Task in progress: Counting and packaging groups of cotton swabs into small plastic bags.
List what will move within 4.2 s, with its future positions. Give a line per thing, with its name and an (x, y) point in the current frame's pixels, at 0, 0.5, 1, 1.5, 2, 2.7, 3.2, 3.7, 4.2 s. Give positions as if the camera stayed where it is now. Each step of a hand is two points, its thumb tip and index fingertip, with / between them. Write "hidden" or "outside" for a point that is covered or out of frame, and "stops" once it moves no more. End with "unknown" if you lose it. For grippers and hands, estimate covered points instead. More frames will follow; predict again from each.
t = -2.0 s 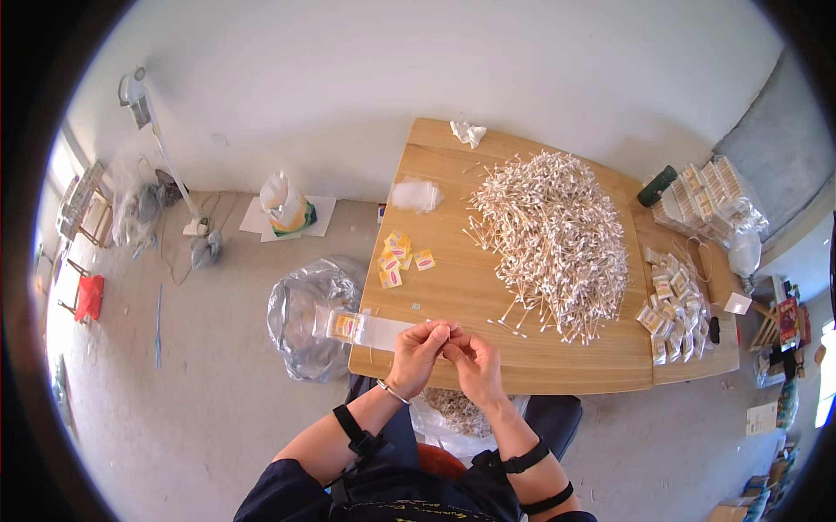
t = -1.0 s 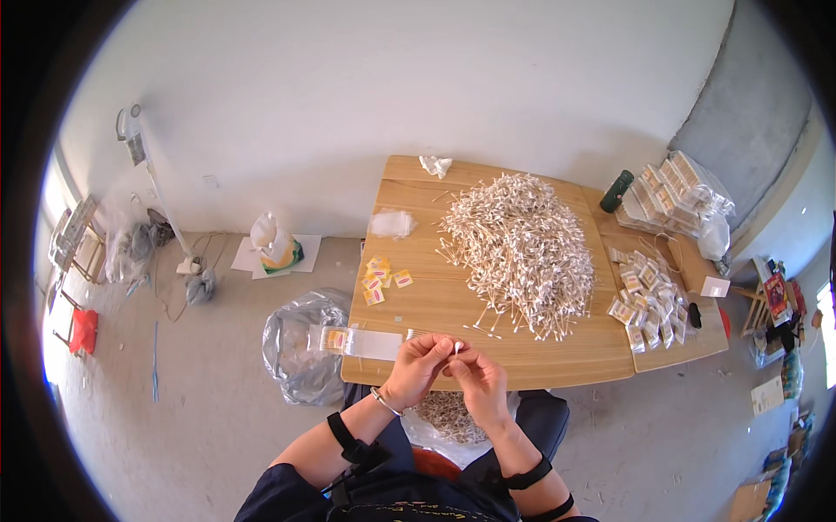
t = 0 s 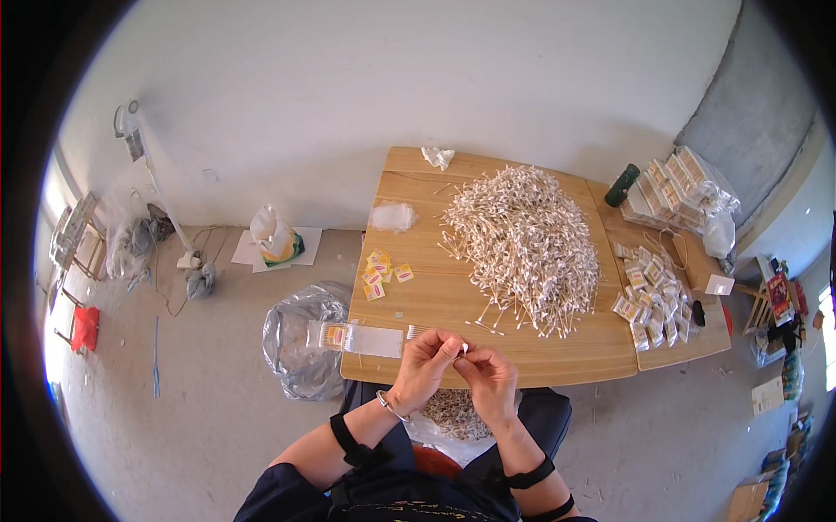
single cotton swab: (462, 352) (479, 356) (480, 357) (506, 359) (483, 363) (485, 361) (487, 366) (482, 367) (477, 368)
left hand: (454, 341)/(460, 346) (471, 347)/(474, 353) (464, 345)/(471, 350) (477, 390)/(480, 381) (473, 344)/(473, 356) (483, 352)/(491, 349) (470, 370)/(468, 370) (477, 363)/(487, 363) (473, 356)/(486, 361)
right hand: (456, 362)/(461, 360) (473, 366)/(478, 363) (472, 369)/(477, 365) (499, 365)/(504, 361) (476, 375)/(481, 370) (480, 370)/(481, 366) (483, 374)/(486, 369) (477, 379)/(471, 374) (479, 374)/(469, 372)

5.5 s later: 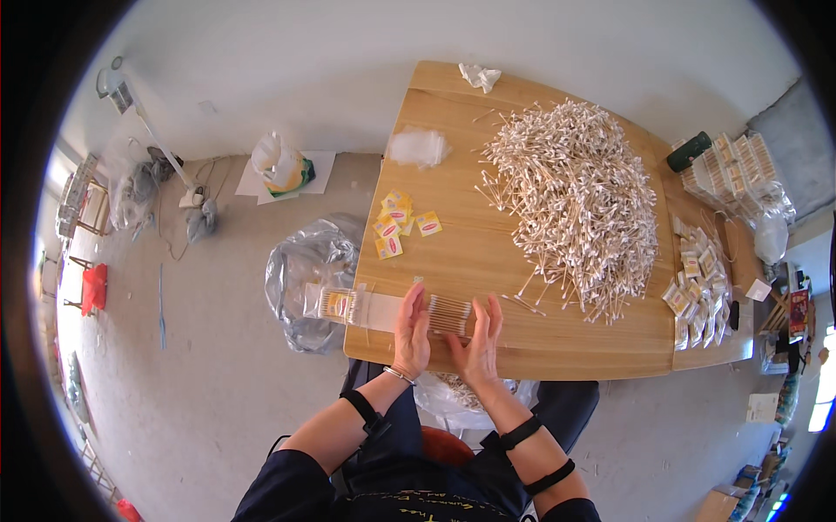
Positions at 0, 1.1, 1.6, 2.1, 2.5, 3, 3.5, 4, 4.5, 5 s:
single cotton swab: hidden hidden hidden hidden hidden hidden hidden (438, 341) (437, 339) (454, 329)
left hand: (426, 314)/(417, 285) (416, 298)/(419, 277) (417, 305)/(422, 281) (412, 303)/(420, 280) (407, 302)/(413, 281) (449, 381)/(442, 335) (450, 384)/(442, 338) (423, 349)/(412, 333) (423, 346)/(413, 332) (449, 316)/(448, 316)
right hand: (447, 339)/(474, 302) (457, 314)/(474, 286) (477, 305)/(481, 284) (455, 328)/(476, 294) (422, 352)/(457, 304) (430, 343)/(460, 297) (430, 344)/(460, 296) (455, 336)/(456, 334) (453, 329)/(458, 326) (462, 328)/(467, 328)

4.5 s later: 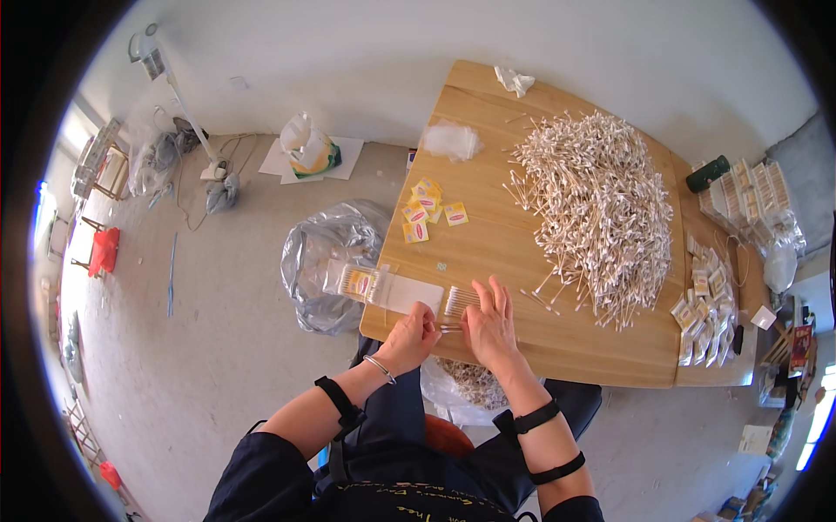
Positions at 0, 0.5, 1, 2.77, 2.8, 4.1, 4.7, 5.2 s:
single cotton swab: (451, 328) (471, 317) (505, 329) (491, 352) (490, 352) hidden hidden hidden
single cotton swab: hidden hidden hidden hidden hidden hidden (476, 347) (522, 355)
left hand: (437, 333)/(428, 318) (468, 304)/(466, 305) (501, 324)/(505, 324) (489, 350)/(496, 354) (487, 350)/(494, 354) (450, 335)/(442, 310) (481, 327)/(483, 327) (484, 403)/(485, 392)
right hand: (467, 320)/(472, 317) (479, 318)/(484, 317) (507, 344)/(516, 341) (491, 369)/(485, 371) (489, 368)/(484, 371) (469, 320)/(469, 317) (481, 349)/(479, 350) (522, 355)/(517, 355)

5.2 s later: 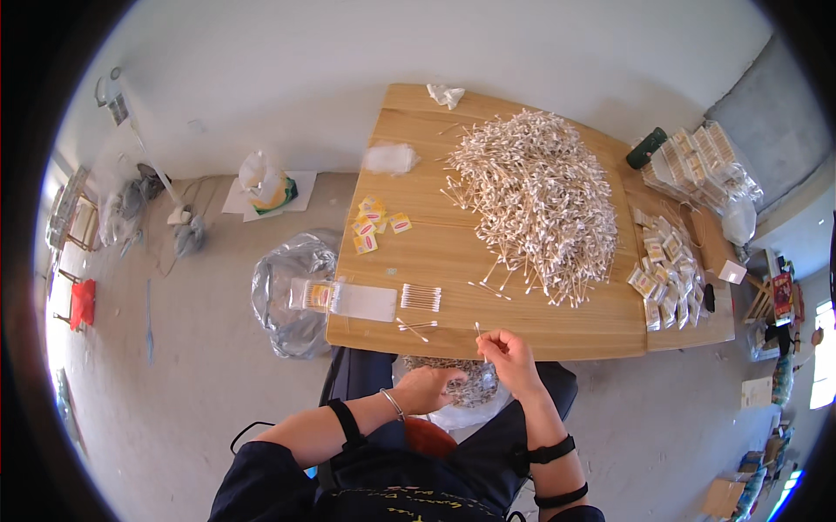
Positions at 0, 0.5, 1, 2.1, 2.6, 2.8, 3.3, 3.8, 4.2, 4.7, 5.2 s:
row of cotton swabs: (421, 298) (421, 298) (421, 298) (422, 305) (412, 311) (417, 313) (422, 314) (416, 313) stops
single cotton swab: (481, 342) (418, 316) hidden hidden hidden hidden hidden hidden hidden hidden hidden
left hand: (456, 396)/(455, 386) (400, 363)/(396, 358) (405, 341)/(395, 311) (407, 314)/(392, 282) (390, 298)/(389, 278) (390, 297)/(389, 278) (393, 296)/(397, 277) (391, 298)/(395, 279) (396, 296)/(397, 277) (422, 370)/(411, 326) (430, 368)/(412, 320)
right hand: (481, 342)/(477, 343) (423, 322)/(424, 318) (430, 335)/(432, 333) (449, 310)/(463, 290) (423, 311)/(418, 287) (429, 304)/(426, 286) (442, 304)/(437, 289) (424, 316)/(438, 286) (400, 350)/(427, 302) (405, 352)/(427, 300) (411, 344)/(427, 301)

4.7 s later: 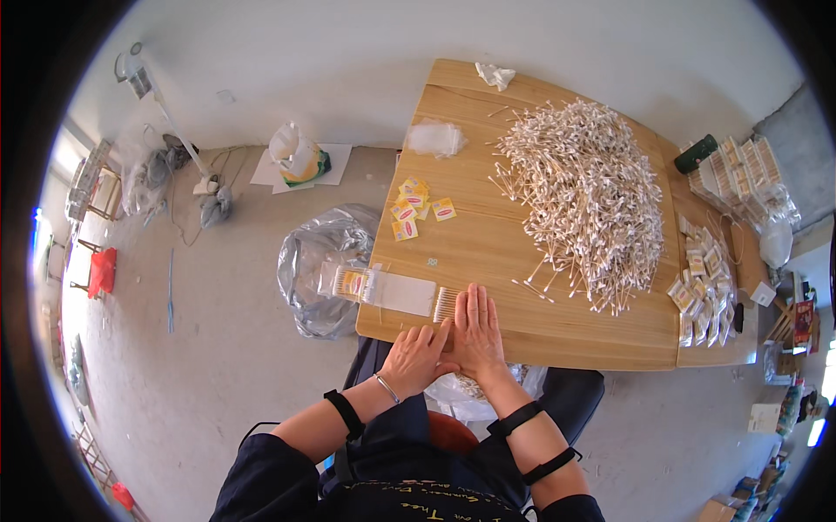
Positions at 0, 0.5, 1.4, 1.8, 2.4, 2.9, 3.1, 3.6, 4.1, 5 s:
row of cotton swabs: (448, 305) (449, 303) (449, 300) (450, 298) (450, 302) (452, 307) (446, 312) (447, 321) (411, 308) (395, 302)
single cotton swab: hidden hidden hidden hidden hidden hidden (454, 291) (456, 272) stops
left hand: (455, 367)/(448, 321) (463, 366)/(449, 315) (469, 353)/(445, 307) (471, 347)/(448, 302) (453, 334)/(447, 296) (451, 324)/(448, 299) (447, 292)/(442, 282) (437, 311)/(434, 283) (391, 286)/(399, 269) (374, 287)/(389, 267)
right hand: (437, 345)/(466, 293) (445, 337)/(466, 294) (450, 339)/(466, 295) (449, 336)/(465, 296) (438, 344)/(466, 293) (434, 347)/(468, 293) (425, 354)/(465, 295) (428, 349)/(464, 300) (394, 334)/(423, 293) (385, 324)/(410, 289)

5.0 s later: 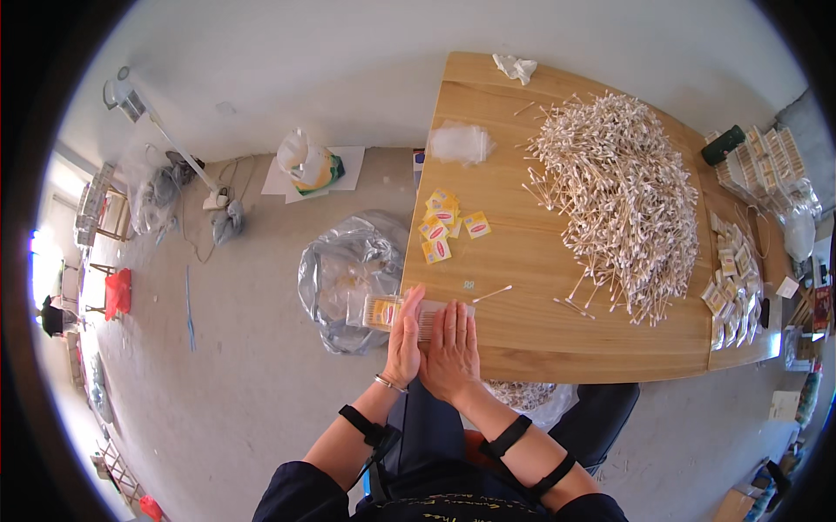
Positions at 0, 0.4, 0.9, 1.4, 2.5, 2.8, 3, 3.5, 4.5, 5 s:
small clear bag of swabs with yellow label: (383, 312) (383, 312) (401, 314) hidden (386, 314) (385, 314) (384, 314) (379, 309) (384, 312) (384, 312)
single cotton swab: (492, 294) (492, 294) (492, 294) (492, 294) (492, 294) (492, 294) (492, 294) (492, 321) hidden hidden
left hand: (407, 316)/(420, 290) (419, 318)/(412, 289) (383, 296)/(390, 280) unknown
right hand: (419, 349)/(444, 310) (418, 343)/(443, 304) (402, 342)/(431, 301) unknown

